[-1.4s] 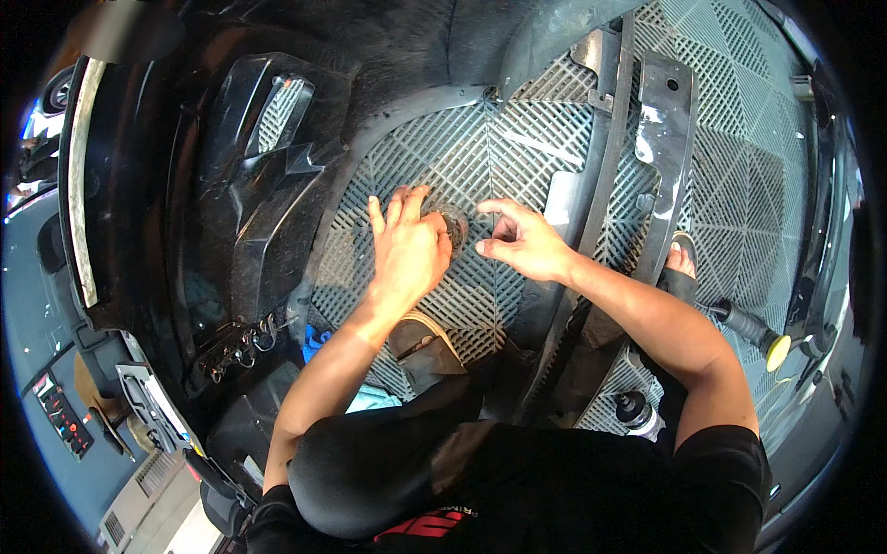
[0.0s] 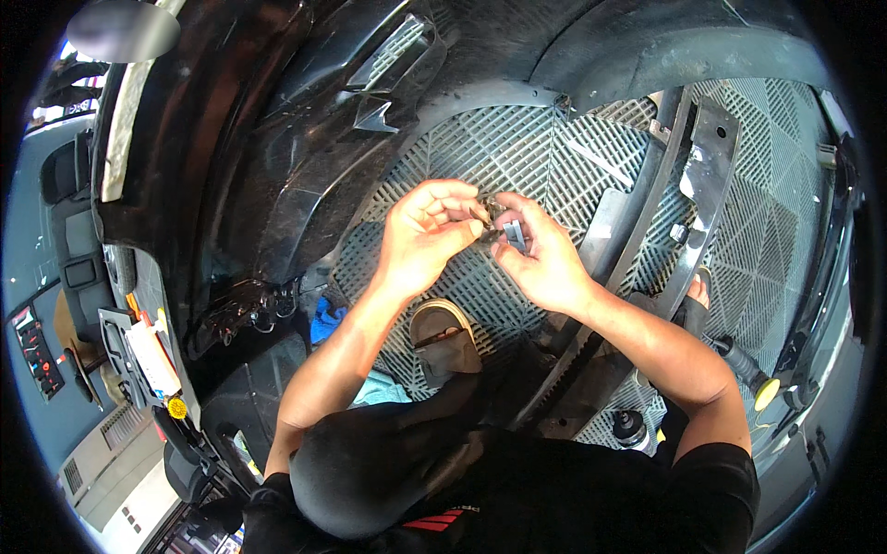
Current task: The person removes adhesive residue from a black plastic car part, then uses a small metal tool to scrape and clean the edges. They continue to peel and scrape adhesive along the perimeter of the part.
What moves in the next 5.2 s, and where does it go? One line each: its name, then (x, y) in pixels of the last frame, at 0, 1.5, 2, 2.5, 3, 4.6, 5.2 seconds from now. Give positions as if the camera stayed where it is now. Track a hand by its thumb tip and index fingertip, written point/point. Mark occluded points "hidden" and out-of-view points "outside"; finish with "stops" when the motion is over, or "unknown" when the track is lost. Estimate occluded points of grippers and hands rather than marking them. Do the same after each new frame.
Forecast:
silver utility knife: (599, 163) (579, 163) (525, 189) (494, 250) (592, 188) (487, 187) (508, 187)
dark replacement knife blade: (486, 209) (451, 178) (456, 182) (485, 207) hidden hidden hidden
left hand: (474, 228)/(470, 189) (445, 186)/(439, 155) (441, 191)/(451, 181) (455, 197)/(465, 189) (523, 267)/(529, 254) (476, 115)/(482, 139) (504, 113)/(503, 135)
right hand: (500, 246)/(500, 199) (589, 182)/(597, 175) (543, 190)/(525, 186) (496, 241)/(485, 261) (600, 226)/(598, 239) (490, 205)/(482, 232) (510, 206)/(502, 239)

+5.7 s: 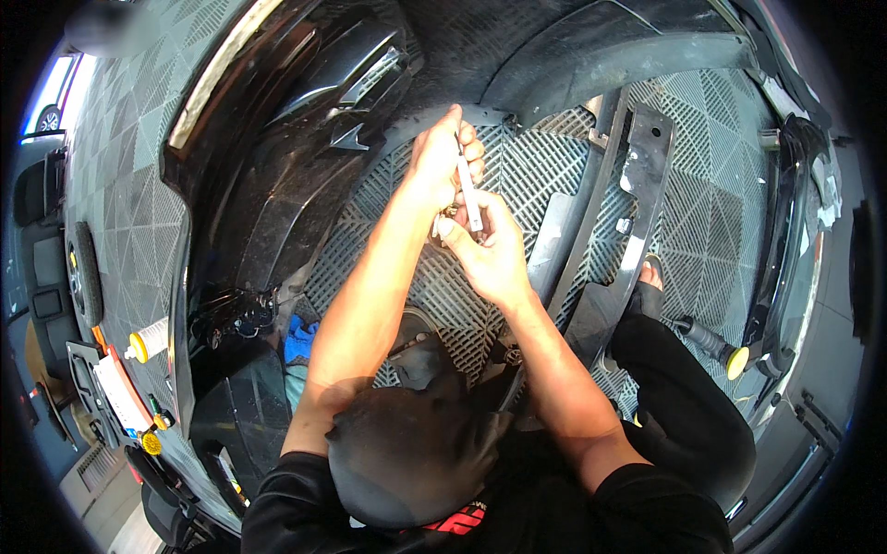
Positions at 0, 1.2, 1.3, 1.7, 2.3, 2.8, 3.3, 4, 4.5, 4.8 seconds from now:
silver utility knife: (467, 187) (452, 176) (453, 176) (453, 180) (457, 183) (462, 183) (435, 184) (455, 199) (465, 203) (464, 178)
small metal knife end cap: hidden hidden hidden hidden hidden (466, 204) (574, 176) (557, 206) stops
left hand: (454, 106)/(463, 137) (440, 115)/(447, 141) (439, 113)/(448, 140) (439, 114)/(448, 143) (445, 121)/(452, 146) (449, 119)/(458, 143) (411, 108)/(423, 133) (435, 115)/(448, 147) (440, 121)/(471, 148) (441, 131)/(475, 151)
right hand: (442, 224)/(456, 202) (457, 197)/(449, 211) (456, 195)/(449, 209) (457, 198)/(449, 212) (458, 206)/(453, 217) (462, 206)/(457, 218) (577, 179)/(574, 178) (551, 203)/(556, 197) (457, 170)/(451, 203) (467, 173)/(458, 196)

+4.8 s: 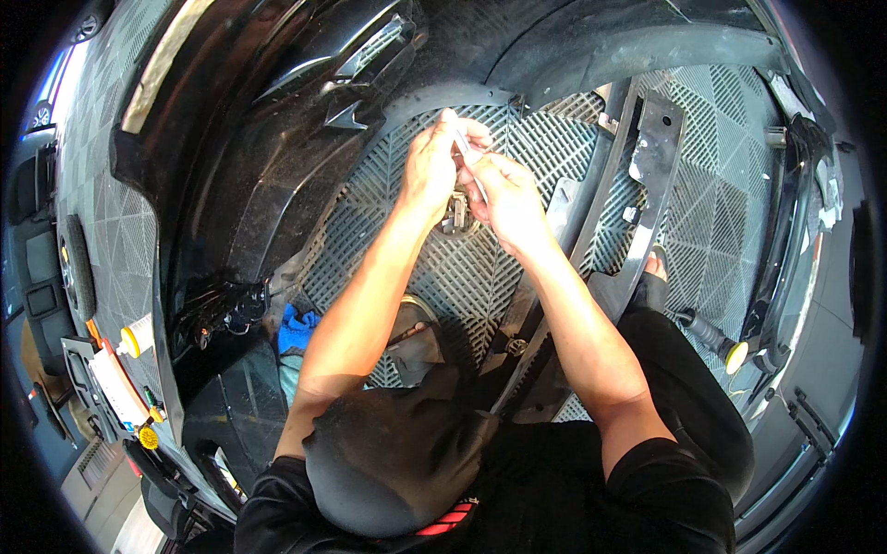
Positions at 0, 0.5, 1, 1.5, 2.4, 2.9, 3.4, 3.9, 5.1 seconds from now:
silver utility knife: (468, 161) (466, 153) (426, 156) (428, 215) (444, 202) (423, 192) (428, 196) (435, 253) (459, 272)
dark replacement knife blade: hidden hidden hidden hidden hidden (546, 234) (545, 231) (521, 214) (494, 238)
small metal blade slider: hidden (481, 187) (498, 200) (477, 194) hidden hidden hidden hidden (490, 242)
left hand: (444, 110)/(479, 132) (439, 95)/(472, 117) (423, 79)/(450, 101) (475, 183)/(474, 184) (457, 210)/(444, 200) (456, 202)/(444, 192) (464, 204)/(452, 197) (472, 205)/(487, 223) (475, 238)/(491, 259)
right hand: (472, 155)/(461, 180) (482, 191)/(469, 208) (501, 215)/(486, 228) (481, 208)/(464, 216) (557, 173)/(554, 170) (547, 254)/(547, 250) (554, 255)/(552, 249) (529, 212)/(523, 218) (503, 241)/(496, 223)

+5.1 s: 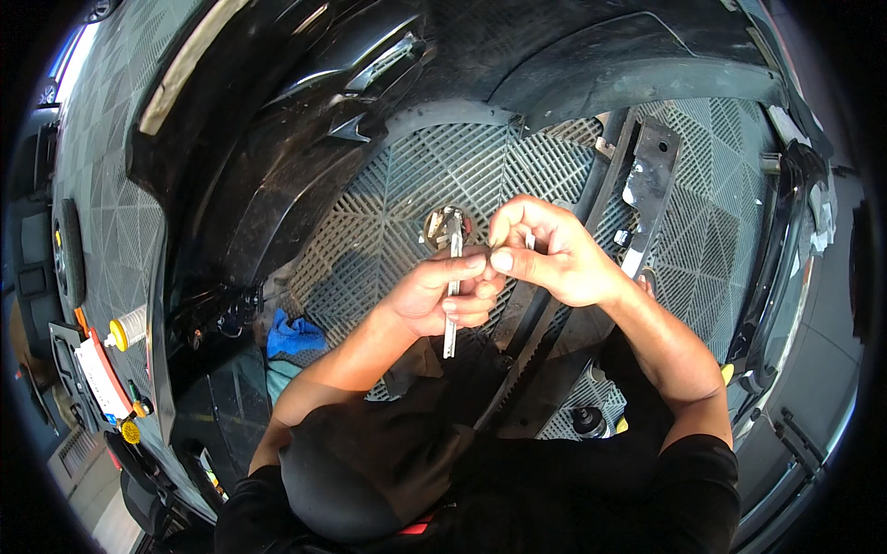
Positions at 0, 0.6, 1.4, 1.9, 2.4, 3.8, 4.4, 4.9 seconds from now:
silver utility knife: (453, 288) (423, 240) (427, 244) (425, 245) (424, 246) (409, 223) stops
dark replacement knife blade: (489, 258) (494, 248) (498, 255) (498, 254) (495, 255) (483, 268) (479, 264) (474, 267)
small metal blade slider: (485, 260) (522, 251) (523, 257) (521, 258) (517, 259) (469, 260) (464, 256) (461, 260)
left hand: (471, 257)/(486, 278) (482, 255)/(472, 253) (484, 263)/(473, 259) (483, 261)/(471, 257) (480, 260)/(467, 257) (357, 153)/(398, 158) (353, 157)/(392, 166) (338, 159)/(382, 173)
right hand: (499, 261)/(493, 243) (535, 263)/(494, 200) (530, 270)/(485, 196) (534, 272)/(482, 199) (538, 279)/(479, 214) (487, 272)/(482, 274) (482, 269)/(476, 270) (476, 269)/(472, 273)

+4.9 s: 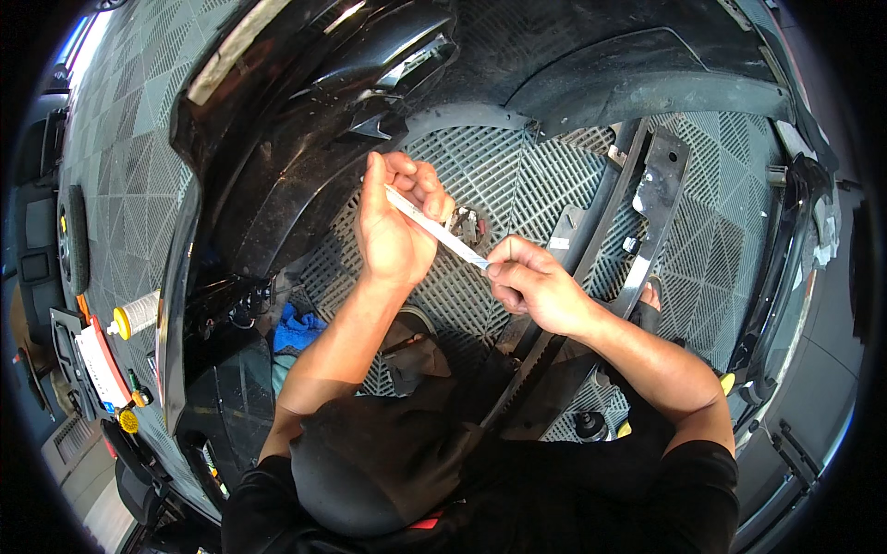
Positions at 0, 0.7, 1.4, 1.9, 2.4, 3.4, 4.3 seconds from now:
silver utility knife: (431, 226) (440, 231) (459, 242) (471, 248) (443, 226) (451, 246) (441, 210)
dark replacement knife blade: (489, 267) (503, 273) (492, 261) (490, 260) (454, 233) hidden hidden
small metal knife end cap: (571, 222) (571, 222) (571, 222) (571, 222) (571, 222) (578, 216) (508, 234)
left hand: (361, 155)/(405, 171) (367, 168)/(412, 188) (388, 180)/(432, 200) (412, 194)/(457, 216) (371, 165)/(420, 184) (410, 179)/(437, 211) (380, 160)/(413, 181)
right hand: (491, 269)/(487, 273) (494, 261)/(487, 264) (512, 216)/(481, 245) (548, 197)/(491, 217) (487, 241)/(458, 262) (573, 213)/(576, 213) (502, 249)/(511, 234)

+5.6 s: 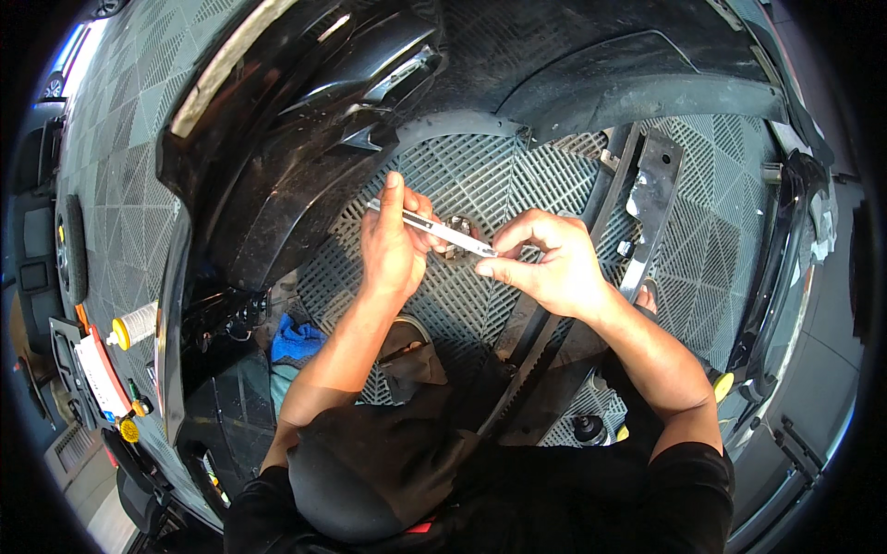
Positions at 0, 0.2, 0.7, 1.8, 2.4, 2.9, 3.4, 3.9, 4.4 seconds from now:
silver utility knife: (432, 229) (435, 229) (447, 268) (444, 260) (453, 236) (455, 233) (472, 204) (617, 28) (587, 21)
dark replacement knife blade: hidden hidden hidden hidden (425, 217) (429, 207) (458, 168) (646, 2) outside
left hand: (386, 171)/(408, 204) (390, 167)/(411, 204) (384, 180)/(417, 225) (395, 196)/(433, 233) (457, 245)/(475, 203) (441, 231)/(480, 201) (453, 234)/(444, 159) (79, 414)/(146, 57) outside
right hand: (484, 271)/(498, 253) (482, 284)/(495, 257) (476, 331)/(471, 283) (465, 266)/(439, 293) (469, 250)/(472, 282) (470, 253)/(461, 273) (481, 225)/(458, 208) (611, 40)/(582, 18) (596, 28)/(550, 6)

